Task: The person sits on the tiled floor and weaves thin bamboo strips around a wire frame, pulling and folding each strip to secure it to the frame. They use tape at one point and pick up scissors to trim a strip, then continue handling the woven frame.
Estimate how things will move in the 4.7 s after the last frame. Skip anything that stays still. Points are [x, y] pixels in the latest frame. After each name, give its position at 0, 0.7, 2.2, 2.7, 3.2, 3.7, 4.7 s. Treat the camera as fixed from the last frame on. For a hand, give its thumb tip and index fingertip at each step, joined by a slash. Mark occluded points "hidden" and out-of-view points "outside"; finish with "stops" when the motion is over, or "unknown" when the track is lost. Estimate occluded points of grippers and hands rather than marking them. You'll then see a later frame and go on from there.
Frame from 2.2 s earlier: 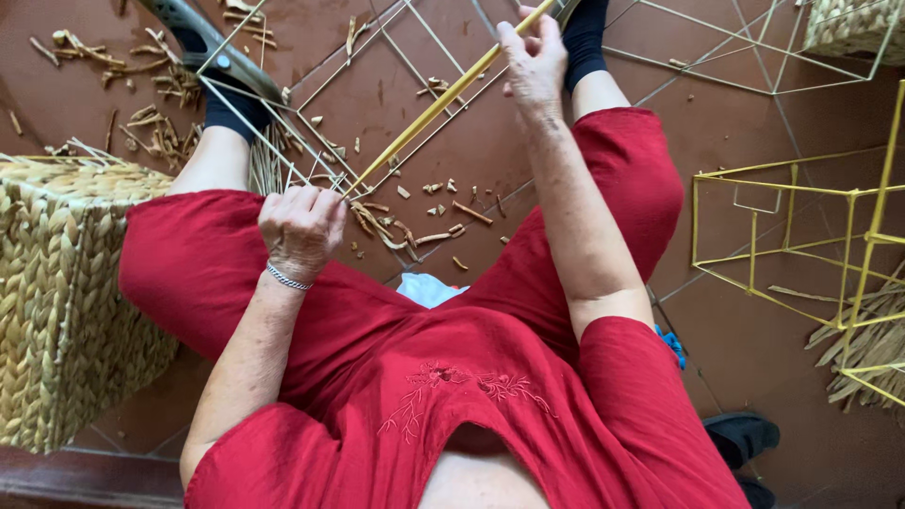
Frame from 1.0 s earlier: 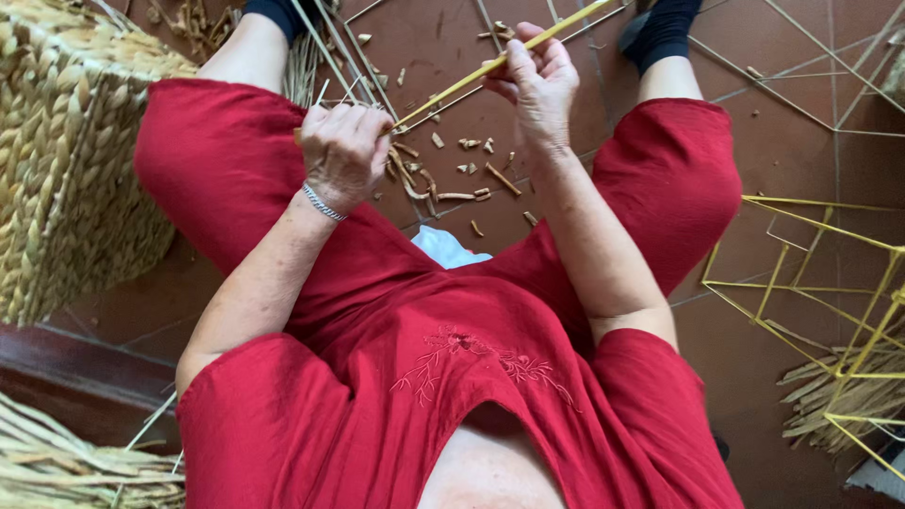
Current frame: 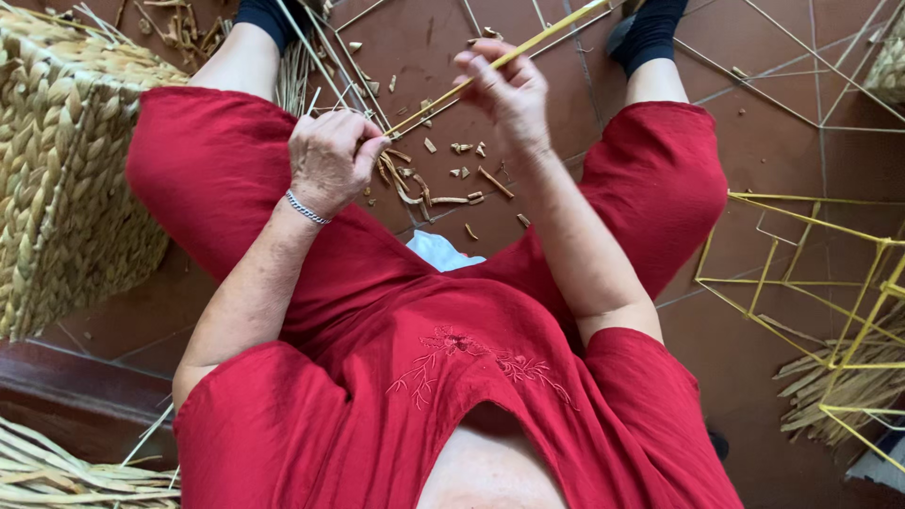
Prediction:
wire basket frame, partly wrapped in yellow tape: [424, 42] [420, 37] outside outside [420, 26] [434, 47] [494, 24]
left hand: [387, 140]/[373, 143] [377, 139]/[363, 146] [357, 150]/[344, 155] [363, 155]/[350, 159] [380, 145]/[366, 152] [390, 136]/[377, 141] [417, 140]/[380, 71]
right hand: [480, 65]/[480, 49] [526, 34]/[504, 50] unknown

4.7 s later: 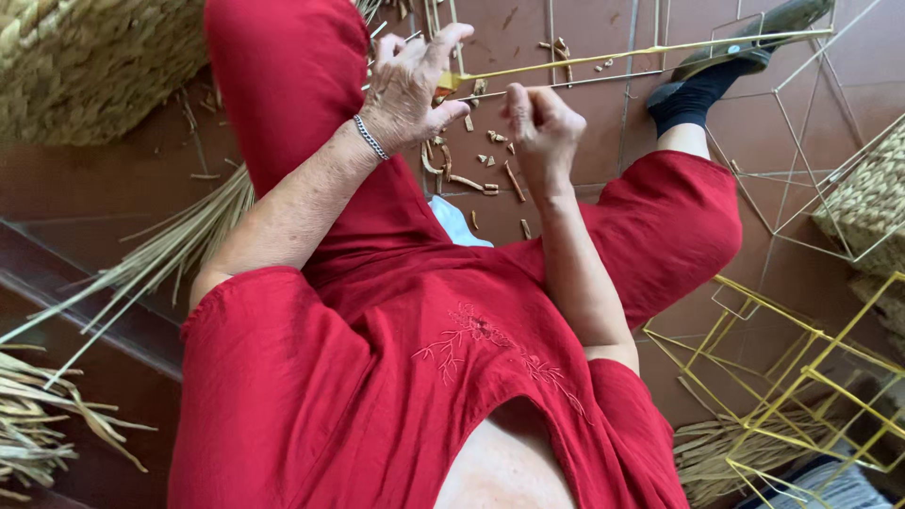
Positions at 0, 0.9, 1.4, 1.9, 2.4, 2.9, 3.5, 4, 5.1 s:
wire basket frame, partly wrapped in yellow tape: [580, 35] outside outside [617, 8] [613, 34] [621, 30] [611, 18] [621, 25] [641, 41]
roll of yellow tape: [444, 86] [446, 101] outside [784, 9] [736, 104] [643, 53] outside outside outside
left hand: [464, 113]/[463, 31] [460, 64]/[446, 75] [481, 24]/[465, 13] outside [718, 81]/[722, 87] [656, 37]/[610, 47] outside outside outside
right hand: [510, 87]/[512, 90] [469, 69]/[489, 71] outside unknown

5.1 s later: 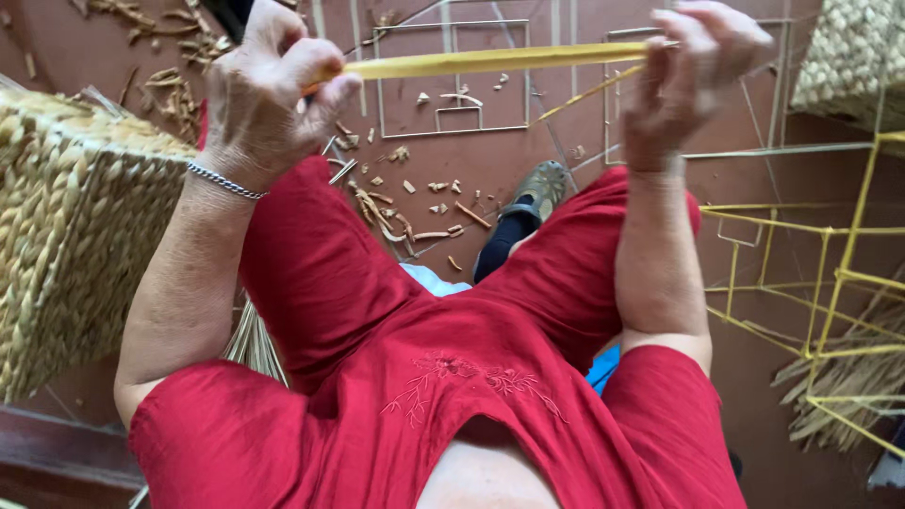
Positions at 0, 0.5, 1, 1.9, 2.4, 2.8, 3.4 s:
wire basket frame, partly wrapped in yellow tape: [481, 71] [469, 55] [467, 39] [455, 39] [447, 43] [441, 41] [450, 39]
left hand: [347, 80]/[325, 75] [364, 80]/[347, 77] [400, 113]/[392, 103] [456, 131]/[447, 120] [454, 131]/[459, 111] [464, 127]/[452, 124] [457, 125]/[438, 132]
right hand: [649, 33]/[658, 21] [592, 43]/[594, 24] outside [561, 34]/[541, 40] [525, 59]/[533, 24] [509, 77]/[501, 59] [580, 29]/outside

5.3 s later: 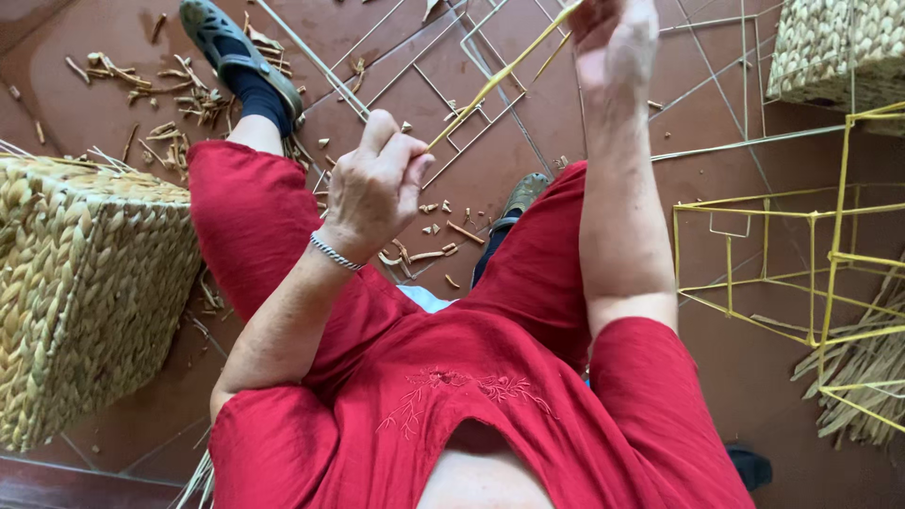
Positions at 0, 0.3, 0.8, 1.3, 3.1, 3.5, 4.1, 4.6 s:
wire basket frame, partly wrapped in yellow tape: [424, 73] [417, 72] [435, 78] [433, 87] hidden [450, 101] [458, 87] [468, 71]
roll of yellow tape: hidden hidden [417, 165] [398, 187] [497, 97] [447, 98] [350, 124] [314, 143]
left hand: [428, 158]/[419, 153] [432, 151]/[421, 156] [449, 155]/[423, 116] [412, 214]/[395, 186] [497, 79]/[495, 94] [439, 92]/[424, 117] [317, 115]/[324, 124] [318, 126]/[316, 137]
right hand: outside [527, 64]/[507, 62] [529, 62]/[517, 60] [442, 151]/[443, 137] unknown

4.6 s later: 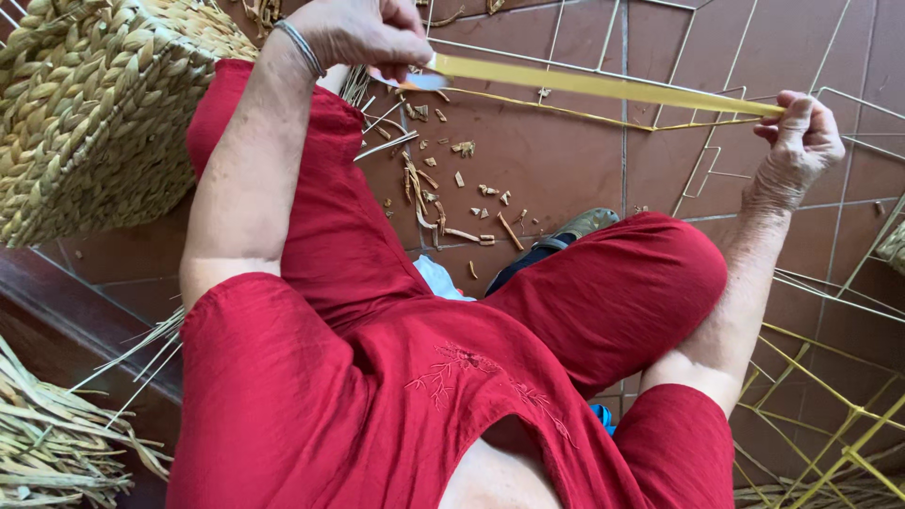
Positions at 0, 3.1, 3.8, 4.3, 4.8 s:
wire basket frame, partly wrapped in yellow tape: [601, 64] [543, 31] [565, 21] [539, 26] [541, 47]
roll of yellow tape: [412, 71] [396, 104] [402, 104] [413, 97] [422, 97]
left hand: [425, 55]/[416, 64] [475, 136]/[466, 137] [473, 135]/[464, 139] [491, 127]/[479, 132] [503, 123]/[490, 126]
right hand: [809, 87]/[786, 92] [708, 43]/[701, 45] unknown

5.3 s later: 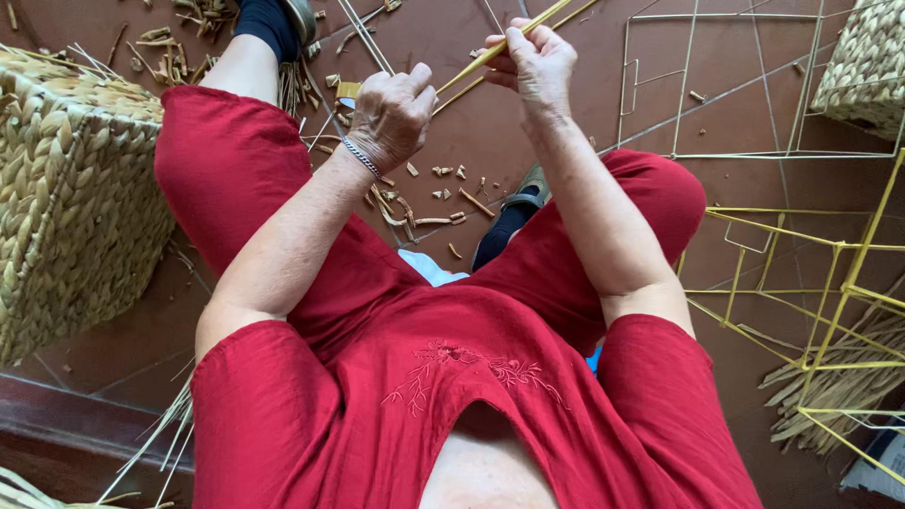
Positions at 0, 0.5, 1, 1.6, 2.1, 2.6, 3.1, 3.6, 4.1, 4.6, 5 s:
wire basket frame, partly wrapped in yellow tape: [445, 31] [449, 41] [452, 28] [454, 28] [469, 41] [469, 35] outside [494, 24] [474, 25] [501, 33] [519, 27]
roll of yellow tape: [349, 95] [349, 100] [353, 100] [356, 104] [399, 116] [416, 123] [428, 87] outside [555, 53] [432, 68] [413, 122]
left hand: [429, 99]/[419, 111] [438, 101]/[423, 98] [439, 97]/[428, 99] [435, 93]/[426, 89] [405, 129]/[391, 90] [407, 120]/[404, 132] [403, 71]/[417, 103] outside [554, 45]/[544, 60] [408, 61]/[404, 82] [392, 119]/[404, 125]
right hand: [516, 26]/[511, 21] [503, 35]/[498, 45] [489, 37]/[480, 32] [454, 73]/[447, 56] [452, 78]/[471, 93] [433, 94]/[435, 93] [449, 6]/[475, 19] outside [687, 1]/[677, 17] outside/[694, 16] outside/[720, 16]

